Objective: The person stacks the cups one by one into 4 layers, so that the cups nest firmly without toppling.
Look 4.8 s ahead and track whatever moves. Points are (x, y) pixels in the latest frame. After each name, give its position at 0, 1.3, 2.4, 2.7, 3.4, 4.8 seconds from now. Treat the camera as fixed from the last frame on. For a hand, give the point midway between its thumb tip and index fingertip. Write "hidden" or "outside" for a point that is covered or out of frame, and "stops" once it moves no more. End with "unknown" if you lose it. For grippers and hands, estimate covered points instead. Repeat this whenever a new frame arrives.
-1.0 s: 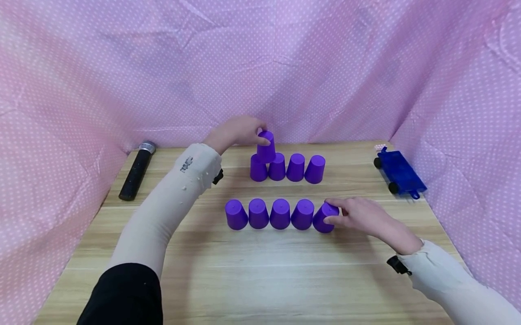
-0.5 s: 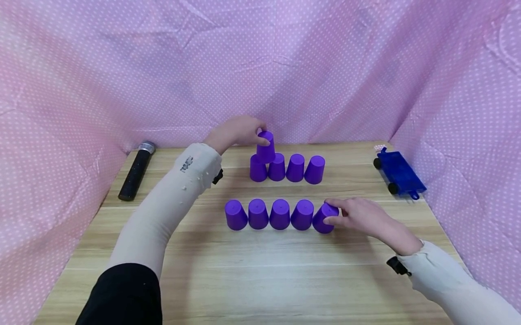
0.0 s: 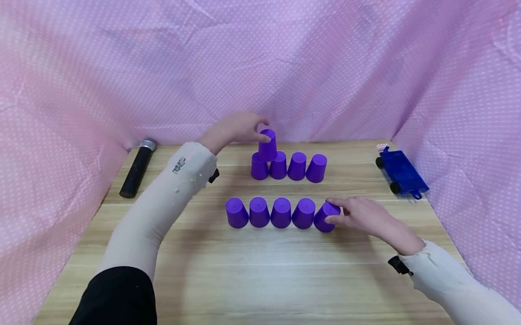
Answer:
purple plastic cup: (326, 217) (326, 217) (326, 217) (325, 215) (331, 209) (312, 147)
left hand: (267, 133) (232, 201) (232, 210) stops
right hand: (326, 212) (323, 211) (324, 211) (324, 211) (330, 204) (309, 136)

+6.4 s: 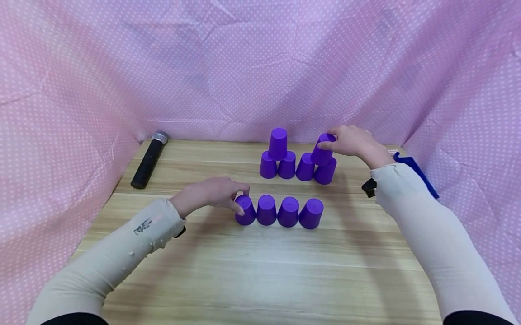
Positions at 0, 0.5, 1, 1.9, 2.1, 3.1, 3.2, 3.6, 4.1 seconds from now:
purple plastic cup: (245, 210) (245, 210) (245, 210) (245, 210) (245, 210) (245, 210) (246, 210) (246, 190) (264, 148)
left hand: (240, 209) (240, 209) (240, 209) (240, 209) (240, 209) (241, 208) (241, 209) (243, 189) (261, 144)
right hand: (322, 138) (322, 139) (326, 135) (321, 192) (315, 203) (310, 209) stops

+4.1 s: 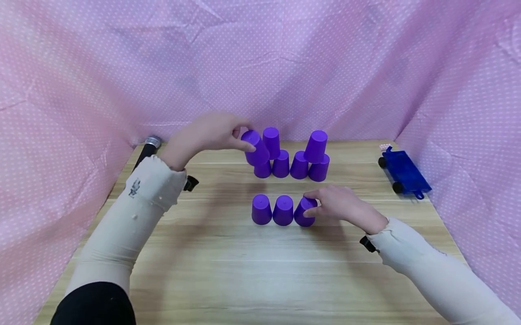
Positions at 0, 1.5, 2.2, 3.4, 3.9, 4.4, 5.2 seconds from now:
purple plastic cup: (255, 148) (292, 137) (294, 144) stops
left hand: (251, 144) (293, 127) (296, 136) (294, 138) (293, 139) (296, 135) (284, 157)

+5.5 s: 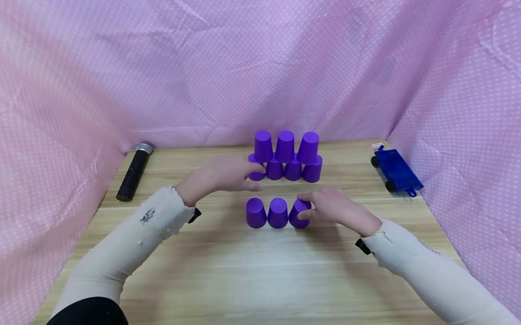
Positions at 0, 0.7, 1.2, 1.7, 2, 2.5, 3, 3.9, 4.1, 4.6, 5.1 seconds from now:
purple plastic cup: (300, 213) (300, 213) (300, 213) (300, 213) (298, 212) (301, 207) (313, 143) (298, 121) stops
left hand: (262, 185) (253, 207) (255, 209) (254, 210) stops
right hand: (297, 209) (296, 208) (297, 208) (297, 208) (297, 209) (302, 204) (313, 132) (299, 112) stops

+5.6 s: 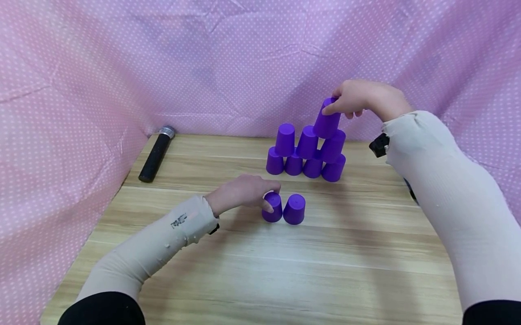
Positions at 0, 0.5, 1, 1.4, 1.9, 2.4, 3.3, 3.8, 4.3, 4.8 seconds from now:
purple plastic cup: (272, 208) (272, 208) (272, 208) (272, 208) (272, 208) (272, 208) (273, 207) (272, 201) (275, 157) (286, 125)
left hand: (271, 207) (271, 206) (270, 206) (270, 206) (271, 206) (270, 206) (270, 206) (270, 200) (274, 153) (287, 118)
right hand: (328, 109) (328, 105) (330, 102) (314, 167) (297, 200) (293, 208) stops

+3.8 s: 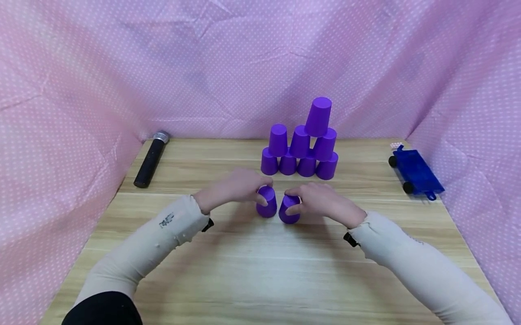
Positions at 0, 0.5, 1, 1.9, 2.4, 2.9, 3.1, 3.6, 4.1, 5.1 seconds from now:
purple plastic cup: (266, 201) (267, 158) (277, 126) (290, 111) (291, 115) stops
left hand: (265, 200) (266, 153) (277, 118) (290, 101) (291, 105) (293, 105) (293, 105) (293, 105) (293, 105) (278, 93)

